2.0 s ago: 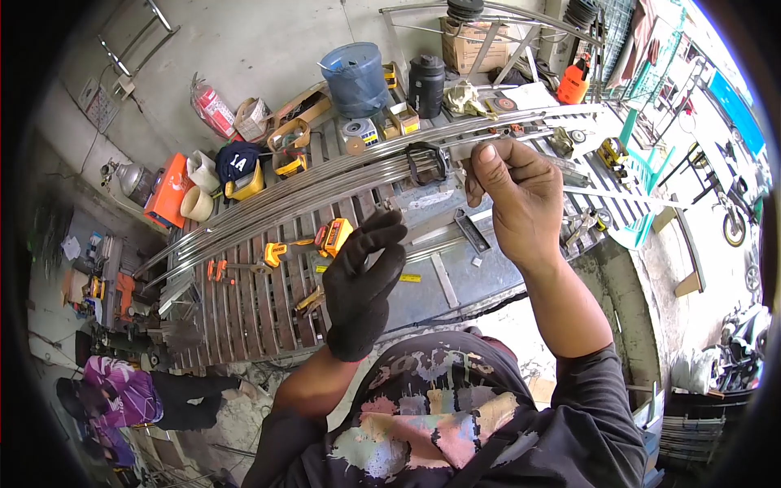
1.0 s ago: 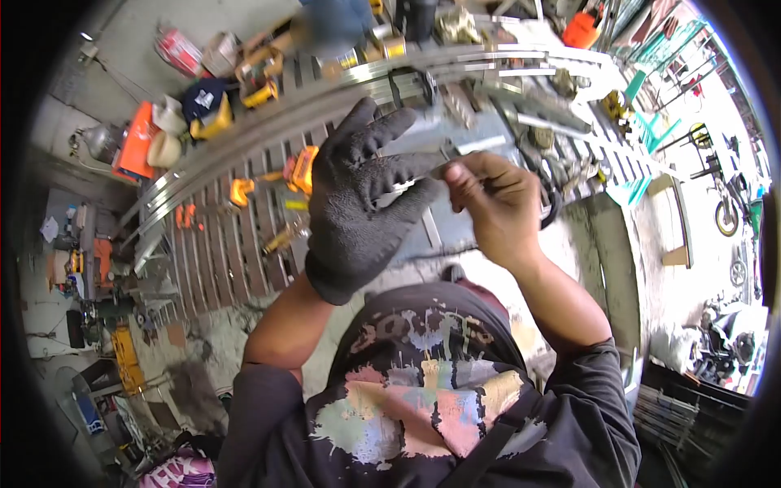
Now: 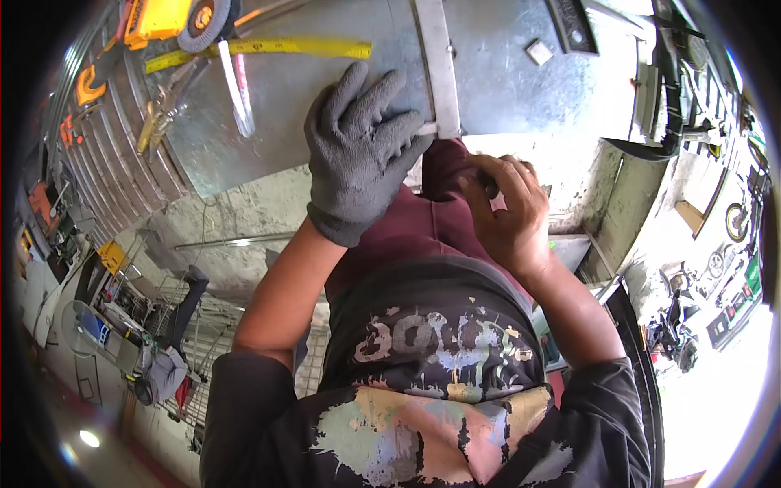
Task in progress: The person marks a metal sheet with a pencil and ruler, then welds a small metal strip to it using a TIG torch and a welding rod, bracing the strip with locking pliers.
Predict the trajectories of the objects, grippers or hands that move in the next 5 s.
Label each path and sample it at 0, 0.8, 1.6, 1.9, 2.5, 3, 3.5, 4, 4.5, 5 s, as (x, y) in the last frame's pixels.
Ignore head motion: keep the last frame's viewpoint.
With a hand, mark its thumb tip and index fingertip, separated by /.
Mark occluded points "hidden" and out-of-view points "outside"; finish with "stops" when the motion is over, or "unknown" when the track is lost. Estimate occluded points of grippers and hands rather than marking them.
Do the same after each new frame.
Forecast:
small metal strip: (426, 128) (425, 127) (425, 127) (425, 125) (432, 148) (447, 181) (467, 207) (427, 151) (425, 129) (427, 125)
left hand: (413, 140)/(412, 118) (409, 138)/(403, 129) (407, 136)/(405, 126) (410, 132)/(410, 121) (416, 151)/(412, 139) (426, 178)/(422, 164) (427, 204)/(450, 181) (405, 156)/(414, 136) (402, 137)/(407, 120) (410, 133)/(409, 119)
right hand: (466, 178)/(473, 152) (433, 179)/(433, 125) (448, 185)/(434, 128) (440, 179)/(439, 124) (463, 146)/(439, 158) (460, 181)/(458, 196) (473, 219)/(468, 226) (434, 153)/(423, 168) (426, 134)/(429, 168) (429, 129)/(434, 167)

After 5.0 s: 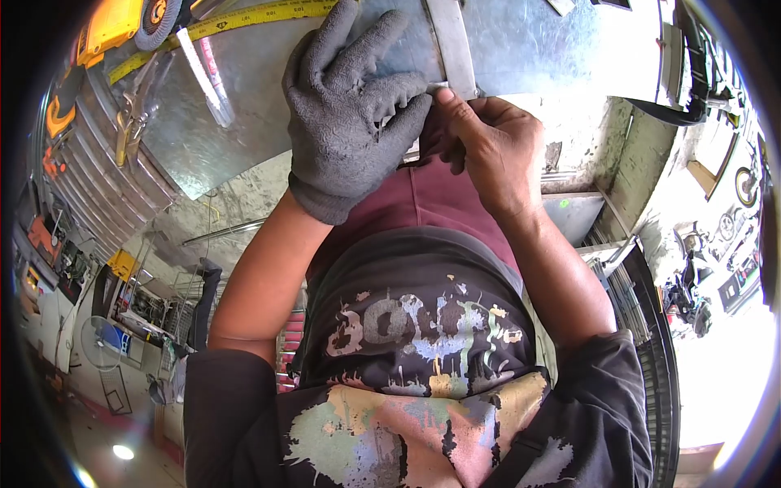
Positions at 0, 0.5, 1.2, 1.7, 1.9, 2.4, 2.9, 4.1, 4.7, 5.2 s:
left hand: (418, 98)/(415, 81) (416, 100)/(413, 81) (406, 105)/(398, 95) (410, 100)/(413, 87) (414, 101)/(416, 87) (413, 102)/(413, 87) (416, 104)/(412, 89) (412, 112)/(409, 98) stops
right hand: (439, 91)/(448, 134) (439, 87)/(448, 133) (439, 88)/(437, 116) (441, 90)/(443, 118) (441, 89)/(442, 118) (434, 93)/(442, 125) (433, 96)/(442, 129) (445, 86)/(432, 101) (453, 84)/(439, 108) (454, 91)/(437, 102)

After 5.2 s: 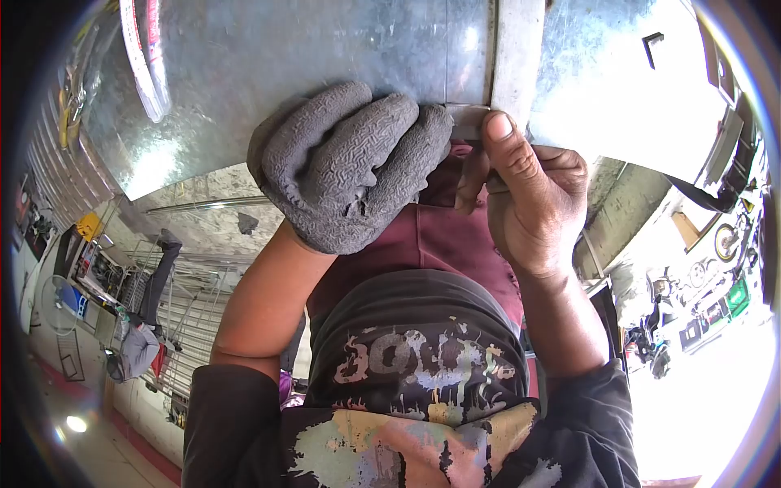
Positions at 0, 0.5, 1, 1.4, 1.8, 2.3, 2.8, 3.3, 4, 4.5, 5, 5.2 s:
left hand: (414, 140)/(428, 120) (411, 142)/(427, 121) (411, 143)/(431, 120) (411, 143)/(430, 120) (418, 140)/(430, 116) (410, 151)/(435, 115) (400, 163)/(437, 115) (412, 166)/(439, 117) (417, 155)/(446, 118) (417, 152)/(456, 123) (417, 147)/(453, 120) (410, 142)/(449, 111)
right hand: (494, 124)/(461, 131) (491, 123)/(460, 129) (492, 120)/(465, 151) (493, 116)/(466, 161) (490, 123)/(458, 130) (472, 115)/(458, 152) (470, 116)/(462, 169) (478, 113)/(455, 168) (575, 232)/(579, 213) (737, 164)/(753, 165) unknown

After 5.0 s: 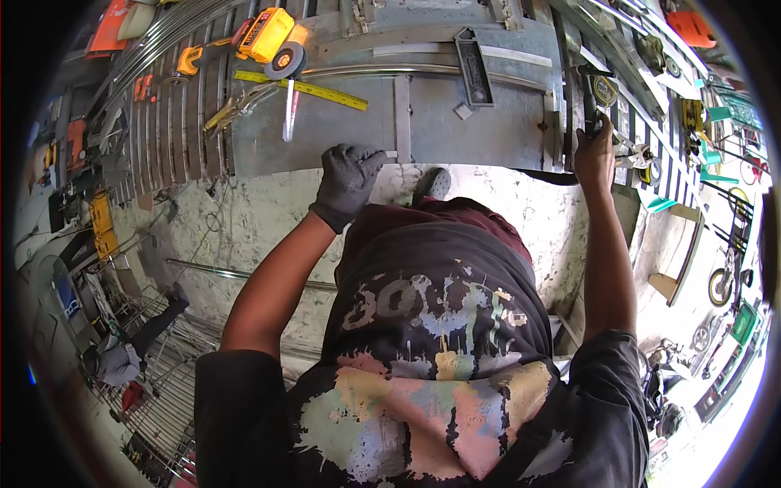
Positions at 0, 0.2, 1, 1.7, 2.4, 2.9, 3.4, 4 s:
silver locking pliers: (631, 159) (631, 159) (607, 168) (581, 249) (397, 221) (399, 214) stops
right hand: (580, 130)/(602, 115) (578, 130)/(600, 116) (605, 152)/(603, 156) (596, 256)/(576, 224) (391, 231)/(392, 233) (392, 221)/(394, 229) stops

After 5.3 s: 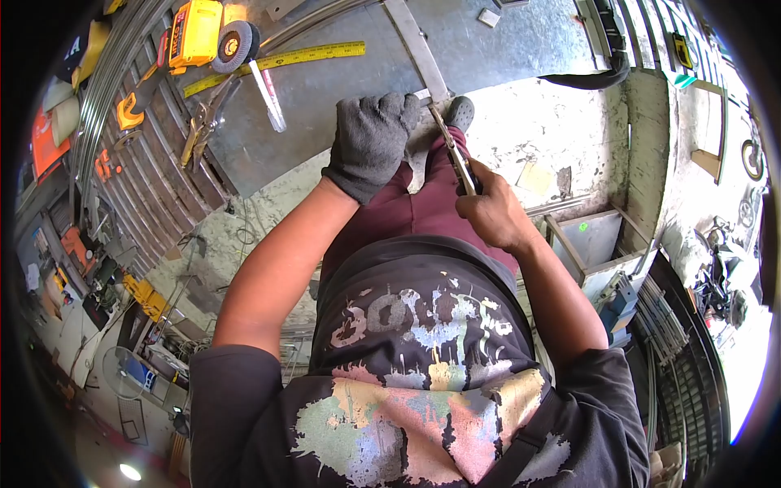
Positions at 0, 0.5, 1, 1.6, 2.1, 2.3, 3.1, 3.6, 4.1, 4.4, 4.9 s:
left hand: (406, 119)/(412, 103) (404, 119)/(409, 106) (407, 117)/(408, 111) (408, 130)/(413, 115) (410, 134)/(415, 117) (412, 130)/(412, 124) (417, 134)/(415, 117) (411, 161)/(420, 137) (369, 204)/(364, 199) (380, 203)/(377, 200) (397, 214)/(398, 210)
right hand: (466, 200)/(466, 184) (468, 206)/(468, 193) (472, 205)/(471, 185) (471, 205)/(472, 190) (452, 193)/(463, 182) (449, 189)/(462, 183) (443, 170)/(458, 172) (467, 166)/(471, 167) (490, 181)/(502, 178) (492, 173)/(502, 168) (506, 170)/(514, 164)

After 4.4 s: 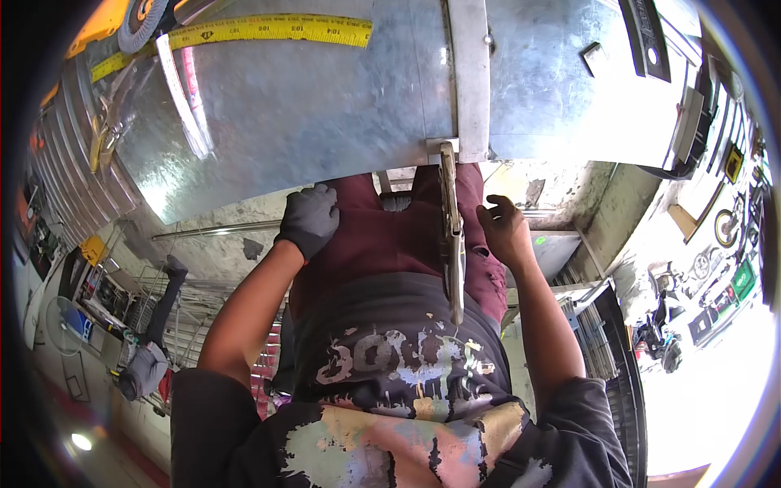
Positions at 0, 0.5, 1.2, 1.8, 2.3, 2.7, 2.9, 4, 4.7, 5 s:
silver locking pliers: (453, 229) (453, 229) (453, 229) (453, 229) (453, 229) (453, 229) (453, 229) (457, 200) (460, 195) (466, 192)
left hand: (332, 208)/(329, 201) (350, 219)/(352, 213) (368, 218)/(358, 197) (369, 209)/(358, 193) (360, 196)/(331, 183) (358, 180)/(343, 183) (358, 182)/(342, 182) (466, 230)/(474, 221) (486, 222)/(484, 231) (484, 222)/(485, 224)
right hand: (480, 208)/(492, 200) (496, 207)/(505, 197) (466, 235)/(475, 213) (464, 237)/(482, 209) (466, 223)/(502, 189) (465, 213)/(506, 185) (465, 213)/(505, 185) (444, 296)/(461, 287) (463, 287)/(475, 274) (467, 300)/(477, 284)

